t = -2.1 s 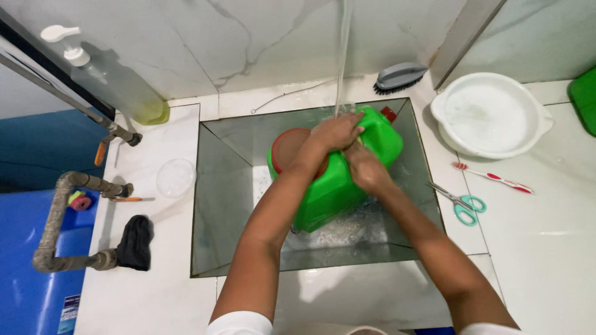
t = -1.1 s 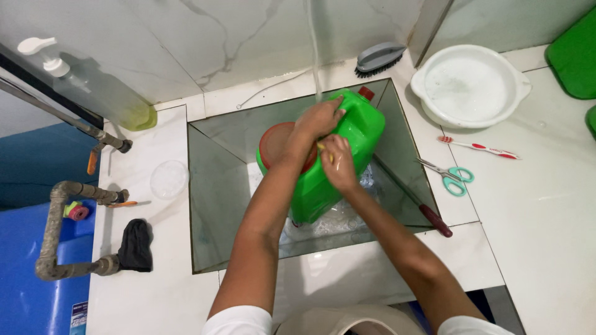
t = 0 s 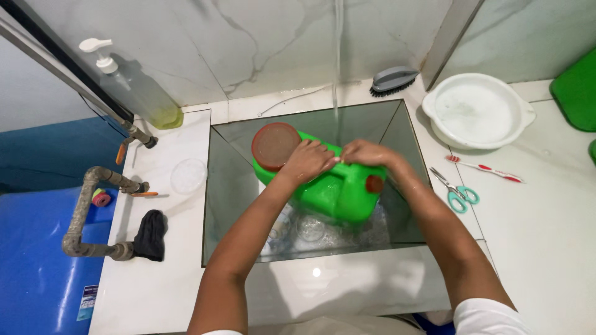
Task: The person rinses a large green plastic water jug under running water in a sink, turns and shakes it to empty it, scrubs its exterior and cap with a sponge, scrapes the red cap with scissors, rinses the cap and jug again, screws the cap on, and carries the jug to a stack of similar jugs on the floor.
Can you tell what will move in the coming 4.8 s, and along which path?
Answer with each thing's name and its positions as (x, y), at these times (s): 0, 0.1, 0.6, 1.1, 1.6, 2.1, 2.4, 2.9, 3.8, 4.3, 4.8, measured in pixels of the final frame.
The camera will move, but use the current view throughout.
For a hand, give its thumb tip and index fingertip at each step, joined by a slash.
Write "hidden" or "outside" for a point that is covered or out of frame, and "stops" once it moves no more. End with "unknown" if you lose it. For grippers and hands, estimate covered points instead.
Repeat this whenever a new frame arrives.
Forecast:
large green plastic jug: (324, 181) (324, 181) (310, 183) (321, 180) (342, 164) (337, 169) (329, 176) (334, 181) (348, 180) (338, 183) (338, 191)
large translucent red screw cap: (277, 145) (279, 136) (292, 123) (327, 125) (365, 120) (358, 117) (340, 121) (364, 137) (381, 152) (368, 155) (315, 119)
yellow sponge: (341, 165) (341, 166) (459, 121) stops
left hand: (336, 162)/(328, 161) (328, 160)/(320, 159) (302, 169)/(293, 137) (310, 153)/(306, 140) (344, 128)/(338, 111) (334, 122)/(329, 123) (327, 148)/(313, 140) (330, 161)/(322, 147) (352, 159)/(347, 150) (331, 165)/(326, 154) (335, 189)/(331, 177)
right hand: (342, 161)/(342, 164) (343, 157)/(345, 164) (356, 99)/(354, 102) (332, 84)/(326, 93) (338, 85)/(329, 91) (340, 77)/(339, 87) (329, 66)/(323, 78) (335, 135)/(348, 115) (355, 126)/(369, 131) (369, 169)/(349, 132) (332, 111)/(324, 100)

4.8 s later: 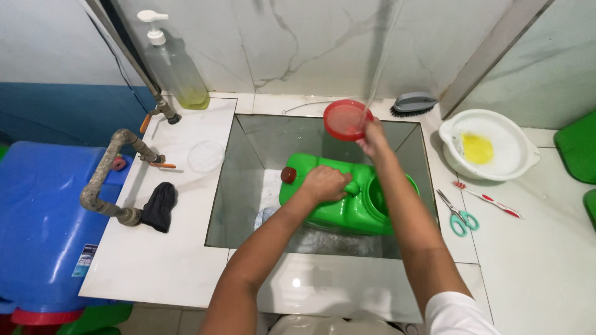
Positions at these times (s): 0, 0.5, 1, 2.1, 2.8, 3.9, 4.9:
large green plastic jug: (346, 197) (350, 195) (345, 183) (328, 184) (337, 183) (267, 160) (323, 181)
large translucent red screw cap: (347, 120) (352, 124) (342, 115) (478, 231) stops
left hand: (344, 194)/(342, 183) (348, 196)/(346, 182) (360, 156)/(355, 130) (327, 156)/(312, 152) (335, 149)/(329, 146) (236, 162)/(227, 162) (307, 164)/(300, 154)
right hand: (355, 120)/(349, 109) (371, 104)/(363, 115) (343, 105)/(345, 88) (352, 105)/(347, 105) (357, 108)/(348, 109) (340, 130)/(336, 131) (316, 122)/(330, 136)

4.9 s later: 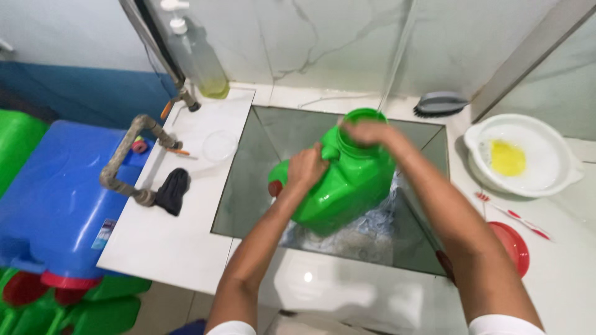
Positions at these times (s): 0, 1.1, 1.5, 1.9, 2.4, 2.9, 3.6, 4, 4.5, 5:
large green plastic jug: (340, 179) (345, 176) (373, 172) (357, 177) (335, 155) (298, 138) (305, 99) (287, 103) (286, 95) (351, 117)
left hand: (326, 160)/(319, 150) (333, 152)/(326, 137) (375, 139)/(372, 123) (370, 144)/(360, 150) (260, 171)/(267, 181) (195, 169)/(221, 172) (183, 139)/(202, 138) (166, 146)/(186, 144) (161, 140)/(186, 138) (228, 59)/(248, 50)
right hand: (337, 118)/(352, 133) (351, 153)/(378, 152) (399, 90)/(384, 91) (365, 158)/(367, 122) (340, 108)/(354, 74) (373, 68)/(387, 57) (415, 38)/(427, 42) (394, 50)/(407, 58) (386, 45)/(400, 47) (404, 125)/(396, 126)

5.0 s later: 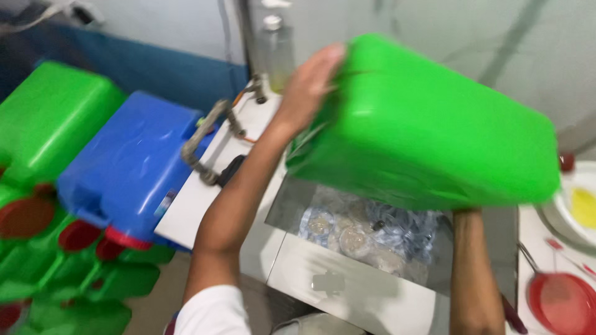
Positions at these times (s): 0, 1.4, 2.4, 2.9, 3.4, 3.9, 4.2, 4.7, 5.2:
large green plastic jug: (419, 135) (443, 153) (410, 112) (394, 159) (357, 201) (305, 172) (324, 157) (340, 142) (338, 143)
gray scrub brush: (535, 137) (535, 137) (535, 137) (535, 137) (535, 137) (507, 130) (459, 125) (436, 160) (414, 194)
orange valve lever: hidden (224, 119) (246, 138) stops
left hand: (326, 60)/(339, 55) (233, 110)/(219, 102) (296, 116)/(287, 108) (302, 84)/(298, 55) (343, 179)/(342, 168) (238, 173)/(233, 170) (253, 167)/(253, 159) (260, 145)/(261, 137) (264, 152)/(265, 143)
right hand: (466, 152)/(454, 150) (416, 185)/(408, 181) (400, 156)/(392, 150) (497, 188)/(506, 182) (435, 178)/(452, 157) (465, 127)/(476, 112) (438, 133)/(436, 133) (435, 153)/(422, 148) (418, 167)/(409, 159)

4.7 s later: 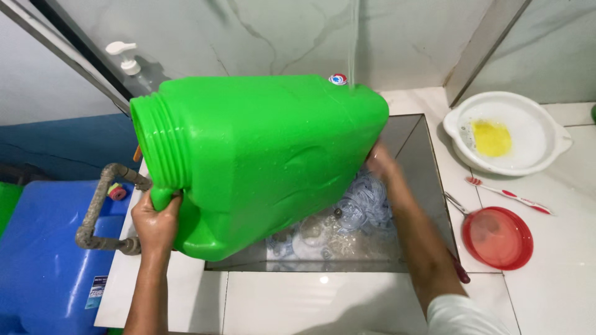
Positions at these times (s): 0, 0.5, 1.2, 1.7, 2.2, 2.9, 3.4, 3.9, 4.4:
large green plastic jug: (261, 158) (259, 159) (258, 171) (264, 184) (247, 164) (300, 199) (314, 201) (314, 206) (346, 200)
large translucent red screw cap: (497, 238) (497, 238) (497, 238) (497, 238) (497, 238) (497, 238) (451, 184) (350, 122) (421, 150)
gray scrub brush: (356, 142) (348, 182) hidden hidden (344, 195) (414, 92) stops
left hand: (177, 195)/(175, 186) (185, 199)/(184, 189) (165, 209)/(167, 205) (180, 209)/(179, 199) (169, 209)/(168, 205) (263, 200)/(254, 195) (294, 199)/(291, 189) (296, 212)/(292, 202) (339, 198)/(336, 189)
right hand: (362, 131)/(351, 128) (353, 149)/(344, 142) (354, 113)/(337, 116) (360, 135)/(339, 143) (355, 144)/(343, 145) (425, 174)/(432, 179) (437, 204)/(436, 178) (362, 140)/(352, 126) (455, 125)/(446, 124)

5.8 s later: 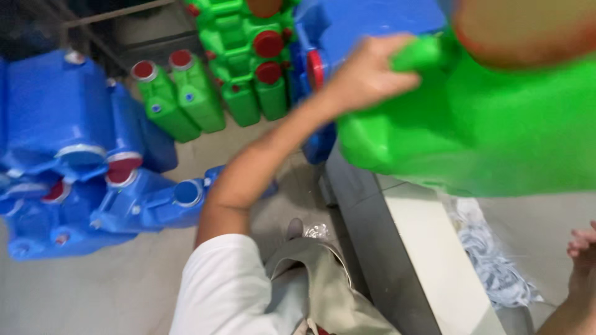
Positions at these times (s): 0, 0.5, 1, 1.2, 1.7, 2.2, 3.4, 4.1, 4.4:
large green plastic jug: (475, 116) (144, 51) (223, 108) (240, 110) (269, 129) (265, 145) (192, 84) (192, 84) hidden
large translucent red screw cap: (526, 26) (190, 24) (259, 108) (271, 110) (280, 115) (258, 137) (190, 71) (190, 71) hidden
light green jug with sealed red cap: (197, 93) (197, 93) (197, 93) (197, 93) (197, 93) (203, 122) (180, 164) (151, 119) (184, 46)
left hand: (415, 80)/(425, 48) (167, 91)/(160, 80) (245, 132)/(238, 127) (261, 144)/(258, 132) (203, 105)/(187, 94) (206, 132)/(198, 129) (179, 179)/(173, 183) (133, 133)/(122, 131) (121, 66)/(116, 65)
right hand: outside/(586, 221) (330, 100)/(324, 103) (246, 126)/(241, 133) (260, 127)/(255, 130) (285, 142)/(293, 139) (284, 159)/(287, 153) (204, 116)/(206, 96) (253, 118)/(252, 111) (354, 130)/(353, 120)

